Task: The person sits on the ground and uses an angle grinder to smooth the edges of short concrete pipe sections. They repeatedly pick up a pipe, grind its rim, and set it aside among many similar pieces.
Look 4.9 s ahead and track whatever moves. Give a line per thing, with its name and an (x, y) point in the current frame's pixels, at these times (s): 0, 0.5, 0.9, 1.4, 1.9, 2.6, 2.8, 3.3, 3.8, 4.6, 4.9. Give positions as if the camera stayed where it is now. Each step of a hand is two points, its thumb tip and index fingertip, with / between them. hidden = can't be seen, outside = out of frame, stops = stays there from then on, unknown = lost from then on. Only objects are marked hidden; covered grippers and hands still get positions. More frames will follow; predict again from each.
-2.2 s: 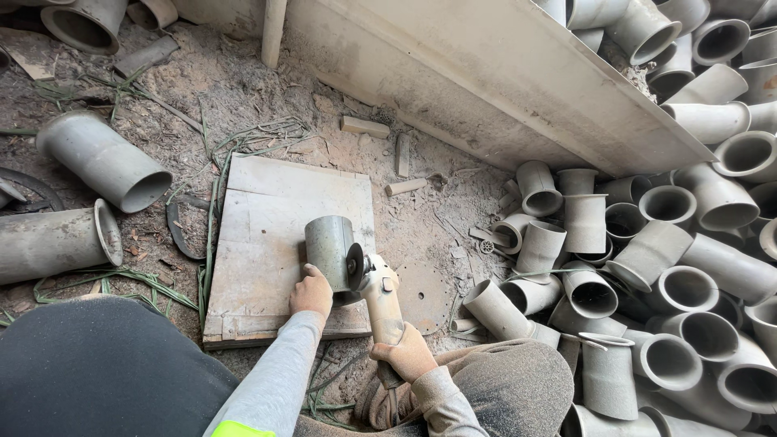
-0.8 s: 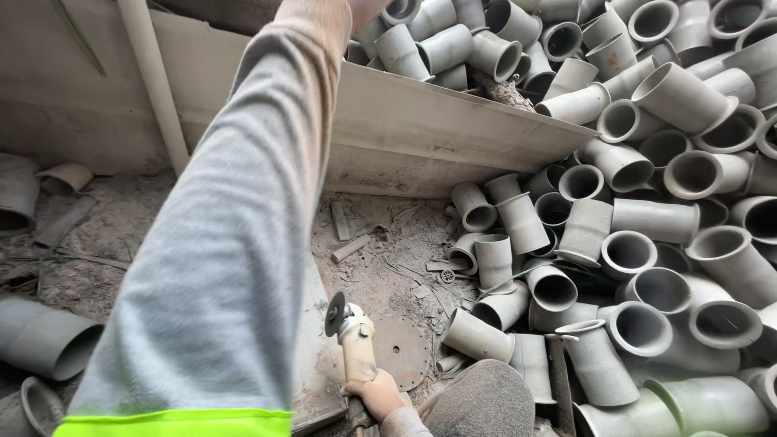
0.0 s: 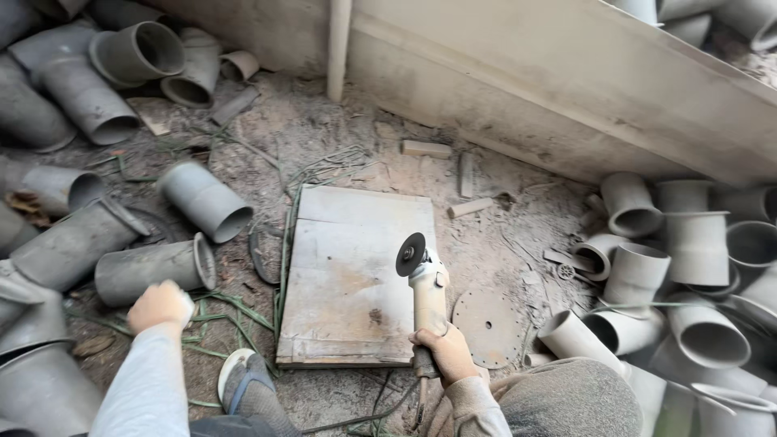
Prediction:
angle grinder: (429, 297) (424, 307) (436, 305) (441, 305) (412, 266) (404, 263) (403, 263) (402, 265) (404, 271) (407, 279) (408, 283)
short dark gray flanged pipe: (154, 271) (132, 282) (258, 284) (359, 291) (367, 292) (369, 290) (370, 290) (368, 287) (370, 285) stops
left hand: (184, 290)/(171, 290) (179, 274)/(158, 273) (252, 266)/(252, 260) (349, 321)/(338, 288) (354, 319)/(341, 290) (357, 317)/(341, 288) (357, 316)/(341, 287) (357, 313)/(340, 285) (357, 311)/(341, 283) stops
right hand: (416, 336)/(420, 332) (412, 346)/(416, 340) (421, 345)/(426, 338) (428, 345)/(435, 334) (403, 300)/(410, 298) (396, 295)/(401, 291) (396, 295)/(400, 291) (397, 299)/(404, 296) (399, 306)/(406, 303) (402, 317)/(409, 312) (404, 323)/(411, 315)

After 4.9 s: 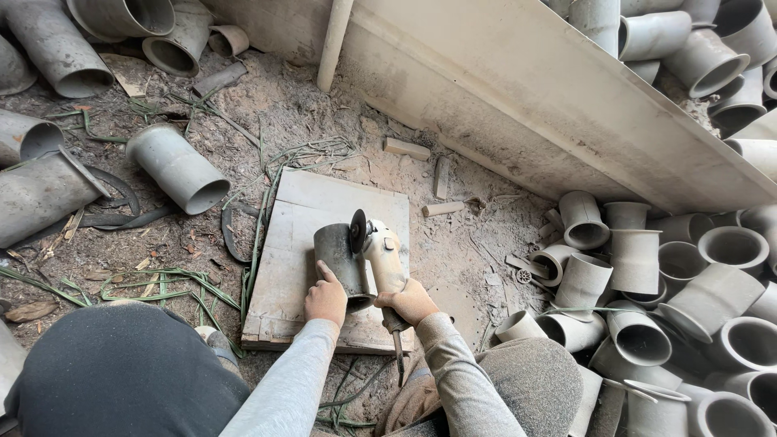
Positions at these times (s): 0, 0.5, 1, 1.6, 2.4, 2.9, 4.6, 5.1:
angle grinder: (385, 263) (385, 269) (387, 275) (389, 285) (391, 294) (394, 301) (422, 307) (403, 304)
right hand: (379, 301)/(386, 296) (379, 308)/(387, 300) (381, 317)/(389, 307) (382, 326)/(393, 314) (385, 339)/(393, 327) (386, 347)/(394, 333) (409, 342)/(409, 339) (396, 338)/(400, 334)

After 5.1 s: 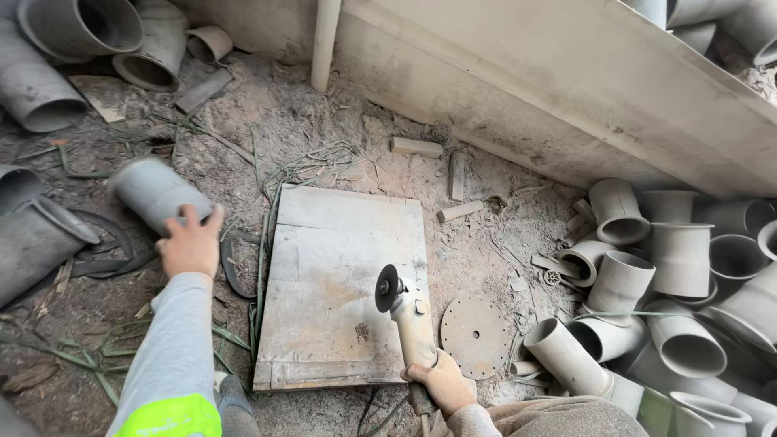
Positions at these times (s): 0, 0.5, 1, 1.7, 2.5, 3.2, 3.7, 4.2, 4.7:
angle grinder: (414, 330) (422, 330) (428, 334) (397, 287) (382, 267) (383, 273) (386, 279) (388, 287) (389, 292)
short blue-gray flanged pipe: (163, 198) (219, 233) (343, 310) (349, 309) (349, 305) (349, 304) (347, 301) stops
left hand: (198, 235)/(198, 216) (180, 208)/(171, 211) (335, 324)/(335, 298) (333, 343)/(316, 322) (335, 342)/(320, 324) (336, 339)/(319, 320) (334, 334)/(318, 315) (334, 332)/(317, 314) (333, 326)/(318, 311)
right hand: (408, 372)/(414, 363) (412, 371)/(418, 363) (418, 375)/(420, 368) (390, 327)/(393, 324) (379, 306)/(386, 299) (380, 313)/(386, 307) (382, 320)/(389, 315) (386, 331)/(394, 320) (385, 336)/(394, 319)

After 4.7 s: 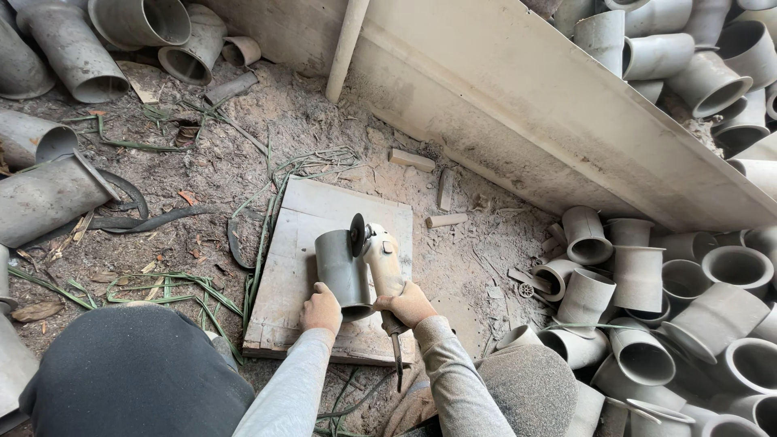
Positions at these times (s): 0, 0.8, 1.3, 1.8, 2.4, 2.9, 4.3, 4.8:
angle grinder: (385, 268) (385, 279) (386, 286) (388, 294) (391, 303) (393, 309) (419, 287) (439, 290)
short blue-gray flanged pipe: (342, 274) (343, 273) (343, 271) (343, 271) (344, 269) (345, 269) (357, 278) (358, 281)
left hand: (328, 300)/(316, 286) (328, 297)/(315, 285) (328, 297)/(315, 285) (329, 295)/(317, 285) (329, 292)/(318, 285) (331, 292)/(321, 286) (420, 275)/(402, 292) (345, 310)/(332, 297)
right hand: (377, 305)/(385, 295) (379, 317)/(388, 307) (379, 327)/(389, 315) (380, 337)/(391, 322) (382, 349)/(393, 332) (386, 357)/(397, 339) (396, 328)/(421, 324) (416, 326)/(430, 321)

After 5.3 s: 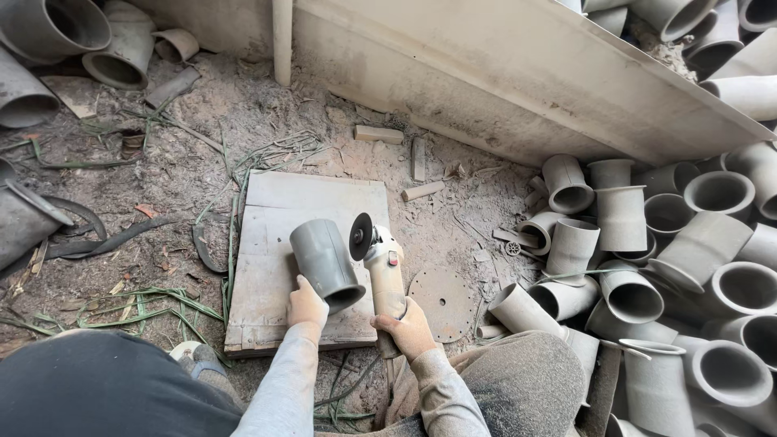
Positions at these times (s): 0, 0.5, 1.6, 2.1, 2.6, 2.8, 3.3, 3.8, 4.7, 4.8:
angle grinder: (386, 280) (373, 292) (378, 277) (365, 278) (405, 274) (495, 266) (554, 266) (520, 256) (367, 276) (359, 283)
short blue-gray flanged pipe: (325, 263) (323, 258) (424, 256) (424, 256) (424, 256) (424, 256) (444, 253) (400, 251) (311, 266) (310, 266)
left hand: (317, 300)/(297, 276) (310, 288)/(295, 275) (382, 275)/(364, 284) (363, 271)/(365, 283) (359, 277)/(365, 282) (429, 305)/(439, 278) (451, 295)/(435, 269) (387, 262)/(398, 243) (300, 299)/(283, 268) (301, 296)/(283, 265)
right hand: (376, 320)/(386, 304) (367, 336)/(378, 315) (363, 321)/(383, 310) (344, 330)/(374, 317) (384, 312)/(407, 300) (467, 306)/(482, 296) (529, 291)/(534, 285) (498, 285)/(502, 280) (361, 322)/(371, 303) (357, 329)/(366, 308)

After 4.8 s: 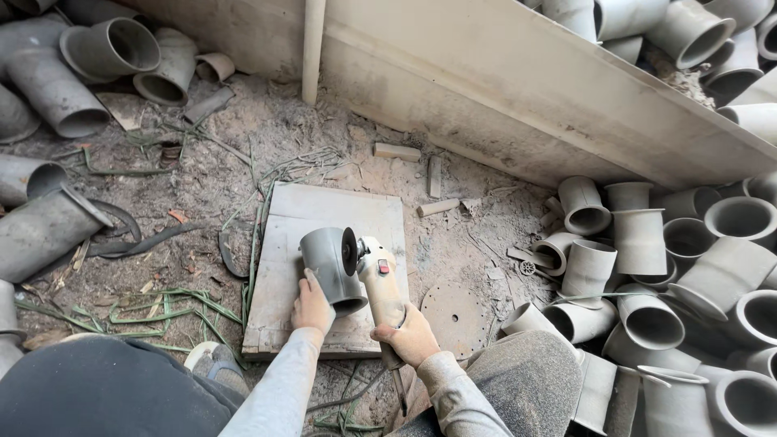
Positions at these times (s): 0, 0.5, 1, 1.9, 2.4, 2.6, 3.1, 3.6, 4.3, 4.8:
angle grinder: (380, 286) (379, 294) (380, 295) (380, 299) (381, 300) (379, 300) (416, 301) (409, 302) (359, 296) (380, 288)
short blue-gray flanged pipe: (331, 271) (329, 262) (330, 261) (330, 258) (330, 259) (330, 258) (294, 333) hidden hidden hidden
left hand: (321, 300)/(306, 269) (319, 285)/(302, 259) (321, 286)/(302, 258) (323, 285)/(301, 257) (324, 285)/(303, 257) (325, 287)/(303, 257) (286, 302)/(288, 293) outside (372, 314)/(370, 309) (395, 299)/(390, 288)
right hand: (377, 331)/(386, 311) (375, 340)/(387, 321) (375, 339)/(389, 321) (376, 344)/(388, 325) (377, 346)/(392, 326) (378, 343)/(390, 325) (401, 327)/(403, 328) (394, 330)/(397, 331) (365, 362)/(378, 342) (483, 264)/(494, 254)

